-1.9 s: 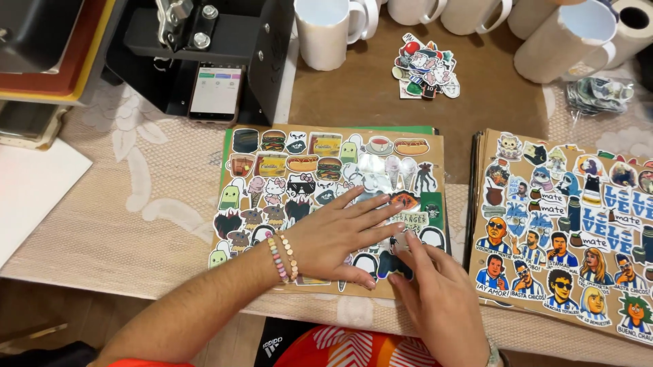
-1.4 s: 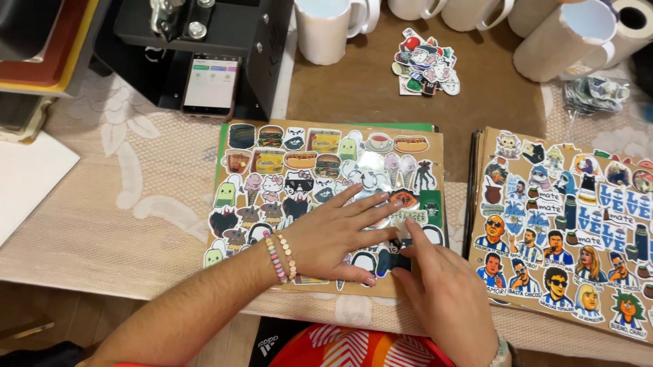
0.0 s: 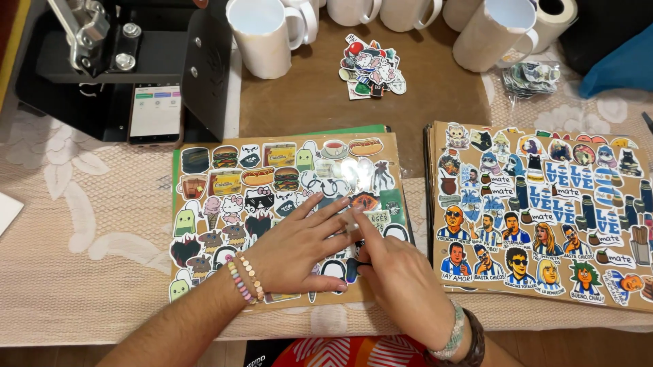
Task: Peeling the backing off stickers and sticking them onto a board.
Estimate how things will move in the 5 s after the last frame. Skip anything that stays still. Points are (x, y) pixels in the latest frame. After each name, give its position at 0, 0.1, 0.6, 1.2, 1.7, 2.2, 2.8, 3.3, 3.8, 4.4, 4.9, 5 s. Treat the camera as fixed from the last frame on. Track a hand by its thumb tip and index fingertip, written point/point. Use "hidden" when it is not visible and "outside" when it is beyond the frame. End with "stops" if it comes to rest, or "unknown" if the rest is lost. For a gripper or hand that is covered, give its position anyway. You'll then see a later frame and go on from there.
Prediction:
game controller sticker: (355, 267) (355, 267) (355, 268) (363, 265) (333, 223) (332, 234) (334, 242) (332, 242) (326, 212) (340, 128) (351, 65) (351, 65)
wad of clear tape: (349, 218) (349, 218) (350, 217) (397, 243) (368, 234) (346, 223) (375, 214) (364, 219) (392, 203) (396, 219) (400, 218) (394, 218)
left hand: (347, 290)/(362, 232) (347, 291)/(361, 234) (346, 290)/(360, 237) (341, 295)/(363, 230) (325, 231)/(339, 205) (328, 241)/(338, 198) (328, 243)/(335, 190) (330, 241)/(326, 181) (317, 219)/(315, 209) (354, 81)/(368, 74) (357, 227)/(359, 210) (356, 225)/(355, 216)
right hand: (366, 271)/(357, 211) (366, 271)/(356, 212) (368, 271)/(357, 213) (380, 275)/(410, 241) (351, 253)/(372, 231) (345, 238)/(351, 215) (359, 233)/(374, 197) (349, 238)/(363, 205) (363, 240)/(390, 194) (369, 243)/(394, 208) (368, 252)/(410, 205) (365, 253)/(403, 204)

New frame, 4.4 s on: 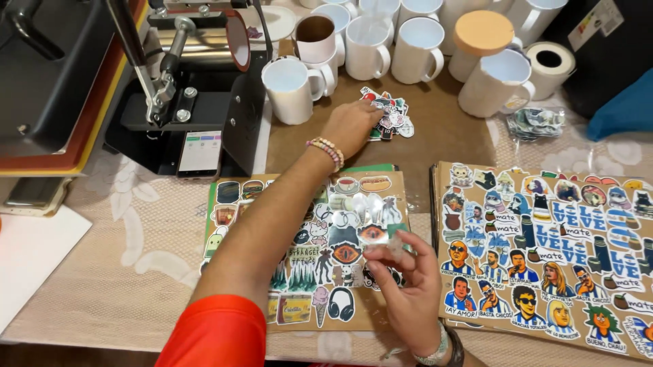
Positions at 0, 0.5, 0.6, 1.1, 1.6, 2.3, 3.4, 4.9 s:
game controller sticker: (352, 164) (363, 112) (363, 112) (363, 112) (363, 112) (363, 112) (363, 112) hidden
black headphones sticker: (341, 304) (341, 304) (341, 304) (341, 304) (341, 304) (341, 304) (342, 289) (376, 116)
wad of clear tape: (397, 245) (398, 243) (393, 243) (377, 249) (379, 241) (337, 255) (374, 300) (437, 276)
left hand: (368, 124)/(380, 119) (360, 250)/(363, 235) (360, 248)/(360, 240) (340, 264)/(354, 247) (338, 275)/(341, 270) (329, 326)/(335, 269) (336, 298)/(342, 318) (368, 140)/(374, 129)
right hand: (372, 265)/(395, 235) (370, 273)/(407, 231) (367, 273)/(401, 230) (365, 288)/(384, 245) (365, 267)/(383, 229) (339, 301)/(344, 247) (355, 313)/(381, 291) (409, 295)/(441, 263)

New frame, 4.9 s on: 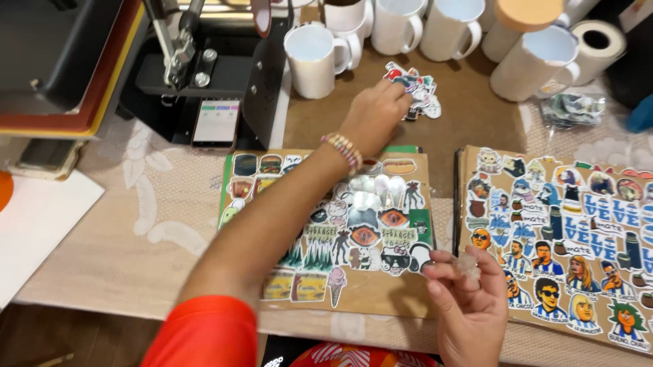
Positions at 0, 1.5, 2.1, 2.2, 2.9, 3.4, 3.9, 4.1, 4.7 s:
pink ice cream sticker: (337, 284) (337, 284) (337, 284) (337, 284) (337, 284) (337, 284) (337, 284) (333, 291) (344, 272)
wad of clear tape: (466, 265) (433, 231) (404, 241) (402, 244) (418, 231) (336, 252) (340, 242) (338, 243) (385, 312)
left hand: (395, 120)/(402, 108) (371, 241)/(371, 242) (374, 260)/(383, 251) (371, 259)/(383, 250) (357, 248)/(359, 244) (321, 315)/(327, 238) (320, 310)/(331, 248) (320, 311)/(331, 249) (343, 281)/(355, 280)
right hand: (435, 283)/(471, 252) (402, 275)/(443, 224) (401, 287)/(416, 233) (401, 290)/(412, 237) (404, 272)/(425, 221) (330, 298)/(339, 245) (336, 284)/(342, 234) (338, 287)/(343, 239) (374, 301)/(380, 303)

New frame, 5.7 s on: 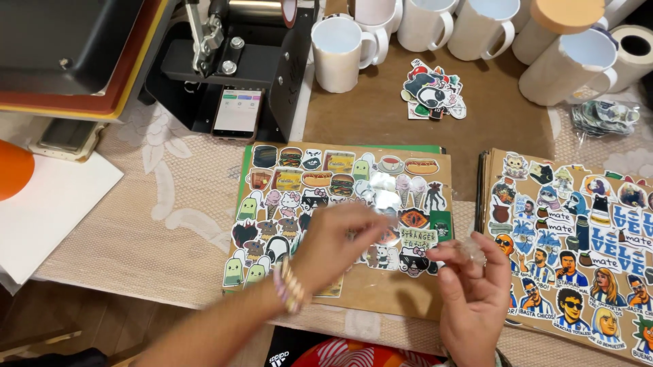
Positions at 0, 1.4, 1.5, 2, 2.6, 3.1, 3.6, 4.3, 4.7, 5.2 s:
pink ice cream sticker: (386, 221) (427, 87) stops
yellow rectangular sticker: (330, 288) (330, 288) (330, 288) (330, 288) (330, 288) (330, 288) (330, 288) (330, 288) (323, 273) (322, 300)
wad of clear tape: (470, 252) (447, 233) (434, 239) (427, 240) (410, 271) hidden hidden hidden hidden hidden
left hand: (390, 226)/(399, 224) (404, 249)/(407, 245) (405, 252)/(417, 241) (415, 265)/(430, 229) (380, 229)/(406, 216) (409, 283)/(426, 235) (406, 262)/(425, 240) (314, 307)/(318, 251) (312, 305)/(318, 244) (310, 314)/(315, 252)
right hand: (446, 271)/(474, 238) (431, 274)/(455, 223) (431, 280)/(446, 229) (435, 282)/(440, 237) (413, 329)/(416, 238) (364, 278)/(391, 214) (439, 303)/(480, 206) (324, 296)/(325, 258) (325, 280)/(329, 271) (344, 313)/(334, 297)

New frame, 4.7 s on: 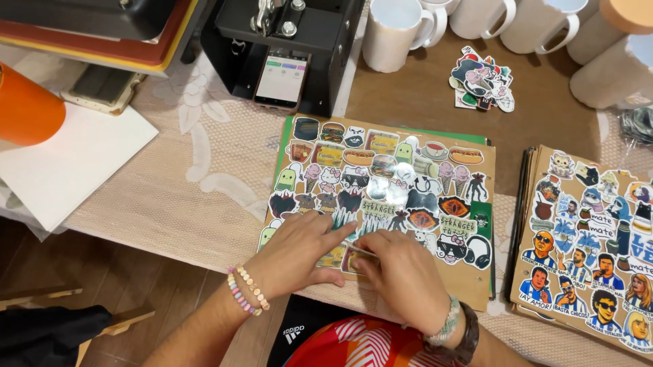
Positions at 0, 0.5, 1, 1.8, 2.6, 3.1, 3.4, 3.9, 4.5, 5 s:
yellow rectangular sticker: (359, 255) (373, 280) (405, 264) hidden (489, 72) stops
yellow rectangular sticker: (331, 257) (331, 257) (331, 257) (331, 257) (331, 257) (331, 257) (331, 257) (331, 257) (322, 252) (371, 257)
left hand: (342, 286)/(355, 226) (350, 293)/(353, 233) (393, 257)/(371, 290) (432, 213)/(433, 211) (439, 168)/(461, 176) (378, 211)/(394, 199) (321, 226)/(331, 204) (303, 267)/(328, 216) (304, 267)/(329, 217) (329, 230)/(336, 218)
right hand: (358, 262)/(363, 254) (393, 295)/(382, 279) (407, 279)/(415, 265) (468, 279)/(473, 261) (450, 280)/(478, 229) (497, 263)/(483, 221) (340, 273)/(341, 242) (318, 260)/(332, 245) (322, 256)/(334, 254) (388, 269)/(377, 259)

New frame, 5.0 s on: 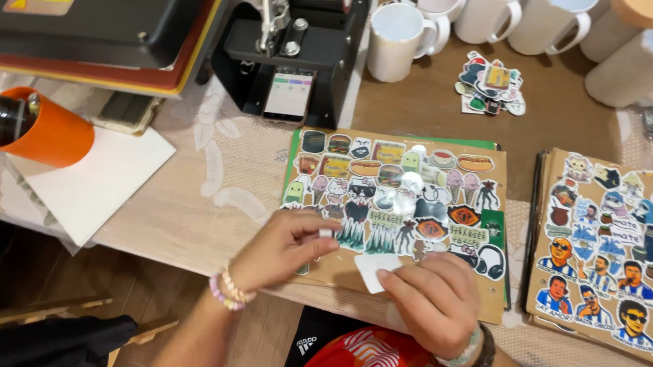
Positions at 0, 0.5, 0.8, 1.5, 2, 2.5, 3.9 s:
yellow rectangular sticker: (377, 272) (458, 269) (472, 267) (446, 227) (452, 230) (491, 68) (496, 82)
left hand: (338, 244)/(345, 231) (444, 263)/(409, 292) (459, 267)/(447, 294) (428, 226)/(449, 224) (432, 230)/(440, 235) (485, 81)/(482, 84) (300, 264)/(296, 256)
right hand: (395, 284)/(385, 273) (462, 284)/(480, 271) (475, 276)/(476, 269) (424, 307)/(435, 259) (477, 314)/(471, 277) (520, 290)/(528, 287) (324, 268)/(316, 244)

